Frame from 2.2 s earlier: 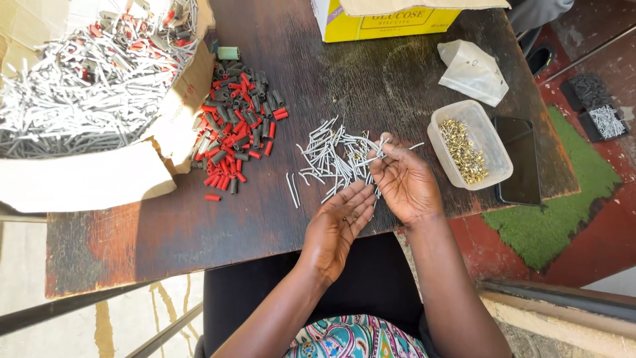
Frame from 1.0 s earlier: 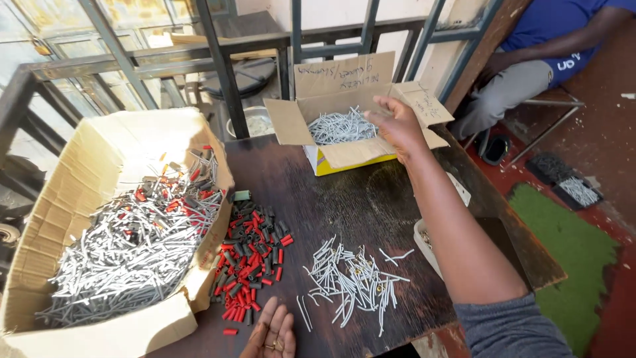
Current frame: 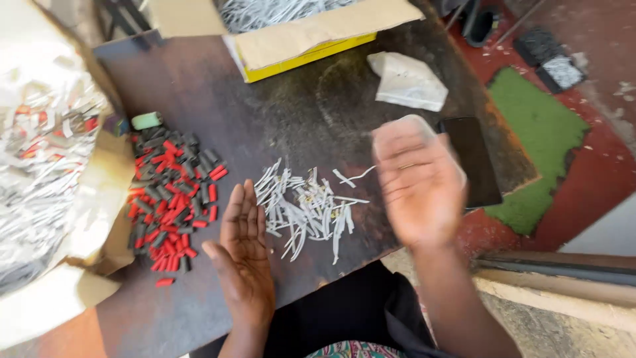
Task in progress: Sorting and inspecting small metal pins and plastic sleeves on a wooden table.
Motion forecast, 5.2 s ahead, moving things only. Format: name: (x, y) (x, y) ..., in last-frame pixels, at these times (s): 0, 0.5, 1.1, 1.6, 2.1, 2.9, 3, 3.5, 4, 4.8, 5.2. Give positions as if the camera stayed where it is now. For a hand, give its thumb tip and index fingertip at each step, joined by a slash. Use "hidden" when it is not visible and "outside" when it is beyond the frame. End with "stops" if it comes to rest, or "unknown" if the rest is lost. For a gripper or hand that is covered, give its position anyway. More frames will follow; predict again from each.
left hand: (210, 246)/(239, 190) (201, 257)/(203, 238) (270, 285)/(244, 259) (339, 277)/(297, 218) (311, 256)/(291, 219) (321, 263)/(297, 226) (324, 264)/(297, 226) (327, 267)/(297, 225) (334, 268)/(296, 225) (334, 242)/(318, 219) (320, 225)/(316, 217)
right hand: (438, 143)/(401, 127) (316, 221)/(308, 219) (315, 213)/(313, 211) (330, 223)/(330, 213) (365, 198)/(361, 195) (349, 209)/(343, 204) (344, 216)/(336, 209) (328, 247)/(326, 239) (335, 227)/(332, 216) (363, 202)/(357, 202) (339, 214)/(338, 208)

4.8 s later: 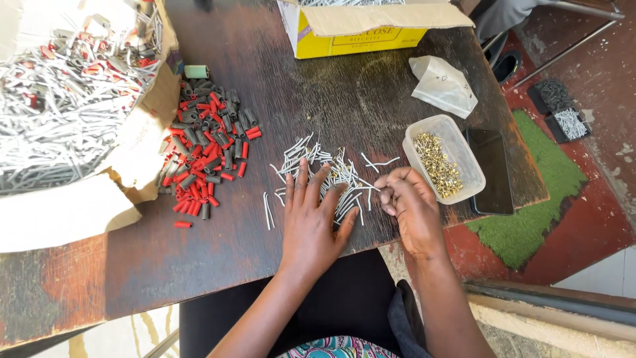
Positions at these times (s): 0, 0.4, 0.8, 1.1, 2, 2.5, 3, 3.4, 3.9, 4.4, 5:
few small brass pins: hidden (384, 195) (392, 184) (390, 190) hidden hidden hidden hidden (440, 150) hidden hidden
left hand: (357, 211)/(345, 188) (345, 194)/(343, 186) (338, 192)/(334, 192) (333, 194)/(329, 191) (342, 200)/(334, 192) (342, 201)/(335, 189) (328, 201)/(330, 205) (258, 160)/(256, 153) (246, 195)/(217, 165) (256, 201)/(230, 172) (320, 178)/(322, 166)
right hand: (389, 180)/(383, 179) (362, 190)/(362, 184) (374, 177)/(373, 175) (370, 189)/(367, 183) (362, 181)/(356, 175) (370, 182)/(365, 177) (333, 200)/(326, 198) (408, 166)/(393, 162) (503, 122)/(446, 108) (423, 154)/(420, 142) (364, 175)/(360, 165)

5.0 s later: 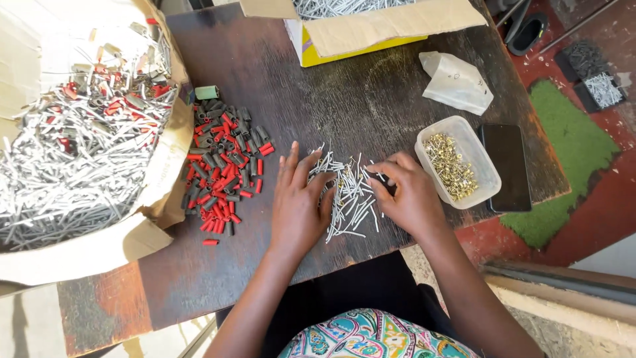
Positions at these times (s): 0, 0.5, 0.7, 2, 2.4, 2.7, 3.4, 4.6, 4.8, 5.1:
left hand: (333, 192)/(334, 180) (334, 189)/(330, 190) (330, 188)/(328, 191) (340, 209)/(337, 203) (335, 208)/(332, 203) (314, 200)/(313, 191) (314, 215)/(314, 206) (326, 224)/(326, 217) (319, 221)/(322, 211) (305, 214)/(305, 201)
right hand: (375, 184)/(371, 174) (365, 184)/(362, 176) (369, 176)/(361, 171) (350, 205)/(347, 199) (352, 201)/(349, 197) (346, 200)/(343, 195) (348, 220)/(348, 222) (367, 208)/(365, 204) (387, 192)/(381, 190) (348, 208)/(345, 202)

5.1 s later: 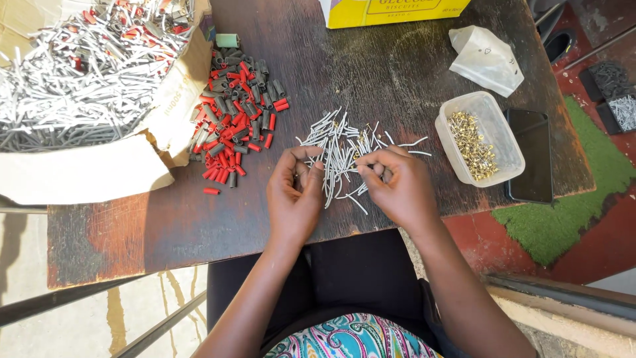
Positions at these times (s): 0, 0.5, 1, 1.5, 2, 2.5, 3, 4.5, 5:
left hand: (317, 168)/(320, 153) (297, 158)/(302, 148) (287, 178)/(285, 168) (328, 165)/(330, 152) (346, 150)/(345, 150) (300, 160)/(308, 146) (350, 156)/(365, 113) (345, 180)/(319, 136) (343, 185)/(320, 138)
right hand: (362, 171)/(360, 164) (350, 174)/(350, 166) (386, 147)/(384, 143) (360, 153)/(357, 149) (369, 154)/(366, 140) (380, 130)/(374, 127) (378, 144)/(352, 133) (373, 131)/(368, 127) (365, 137)/(365, 125)

